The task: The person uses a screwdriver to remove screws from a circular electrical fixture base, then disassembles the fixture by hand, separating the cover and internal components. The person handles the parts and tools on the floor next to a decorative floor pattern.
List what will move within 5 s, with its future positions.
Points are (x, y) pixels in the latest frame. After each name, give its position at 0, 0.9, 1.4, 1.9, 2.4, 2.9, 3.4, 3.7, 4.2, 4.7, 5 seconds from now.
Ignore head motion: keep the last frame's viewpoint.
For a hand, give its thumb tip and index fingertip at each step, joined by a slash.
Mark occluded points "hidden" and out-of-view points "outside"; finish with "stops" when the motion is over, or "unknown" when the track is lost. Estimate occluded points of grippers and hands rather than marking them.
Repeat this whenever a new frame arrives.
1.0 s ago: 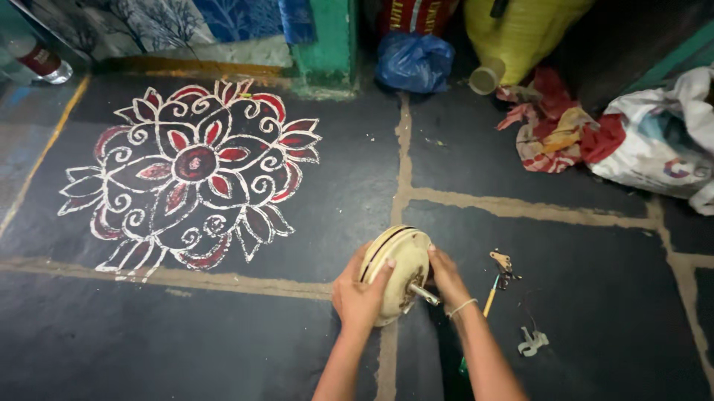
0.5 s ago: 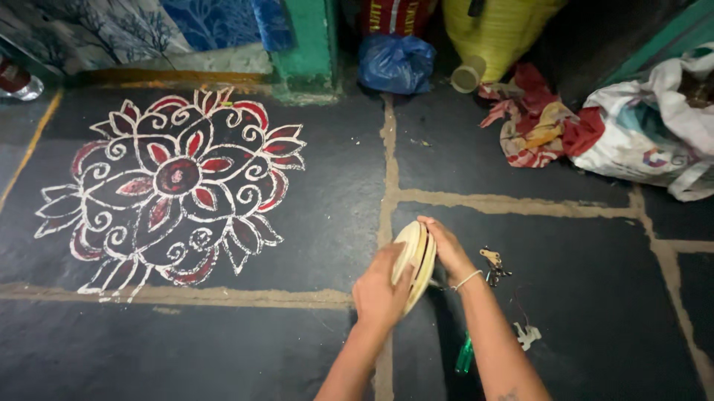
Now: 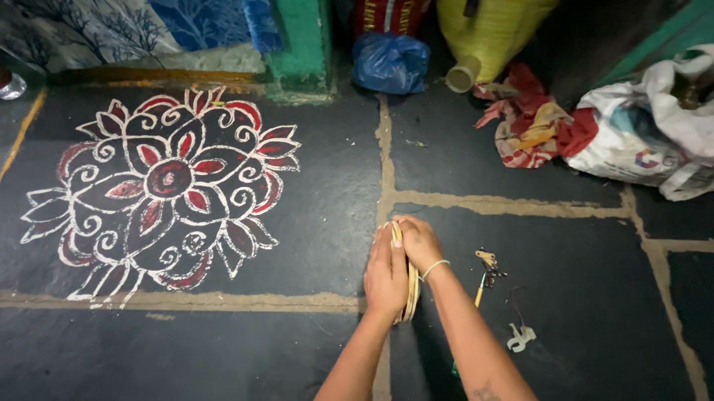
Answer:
cream circular fixture with metal shaft: (406, 273) (383, 260) (383, 262) (386, 263) (402, 261) (414, 260) (394, 247) (403, 259) (414, 265) (405, 262) (400, 261)
left hand: (395, 244)/(388, 225) (366, 220)/(373, 219) (369, 223)/(374, 212) (377, 223)/(381, 210) (400, 227)/(395, 214) (424, 231)/(412, 215) (395, 218)/(384, 211) (403, 221)/(395, 207) (418, 227)/(414, 214) (409, 239)/(408, 220) (393, 234)/(390, 213)
right hand: (406, 223)/(397, 221) (412, 271)/(412, 266) (411, 262)/(411, 269) (414, 255)/(421, 252) (415, 239)/(414, 221) (422, 215)/(405, 218) (404, 223)/(398, 212) (410, 249)/(414, 223) (430, 234)/(426, 220) (416, 213)/(405, 213) (419, 238)/(426, 219)

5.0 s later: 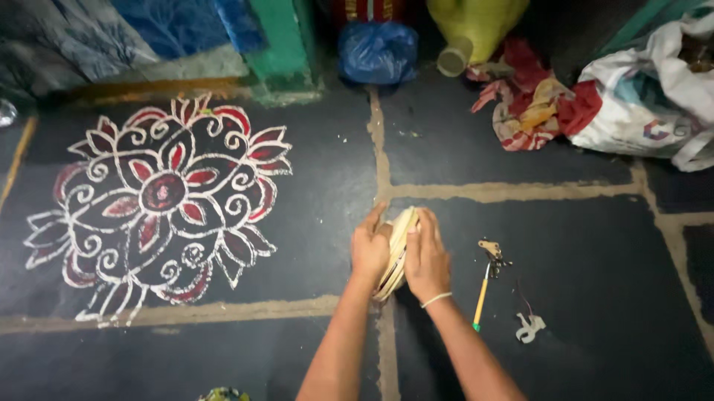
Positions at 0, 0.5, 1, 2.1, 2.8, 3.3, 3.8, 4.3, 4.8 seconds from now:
cream circular fixture with metal shaft: (397, 252) (399, 254) (404, 252) (402, 249) (414, 246) (402, 243) (401, 257) (405, 244) (392, 242)
left hand: (388, 224)/(383, 202) (397, 231)/(392, 212) (402, 223)/(397, 210) (406, 215)/(402, 204) (414, 228)/(406, 208) (395, 204)/(396, 198) (407, 222)/(401, 210) (400, 249)/(396, 221) (375, 233)/(379, 217)
right hand: (415, 227)/(421, 206) (415, 211)/(413, 202) (413, 210)/(403, 206) (420, 221)/(419, 206) (416, 194)/(402, 198) (412, 204)/(404, 199) (422, 222)/(420, 208) (428, 219)/(423, 212) (429, 238)/(435, 229)

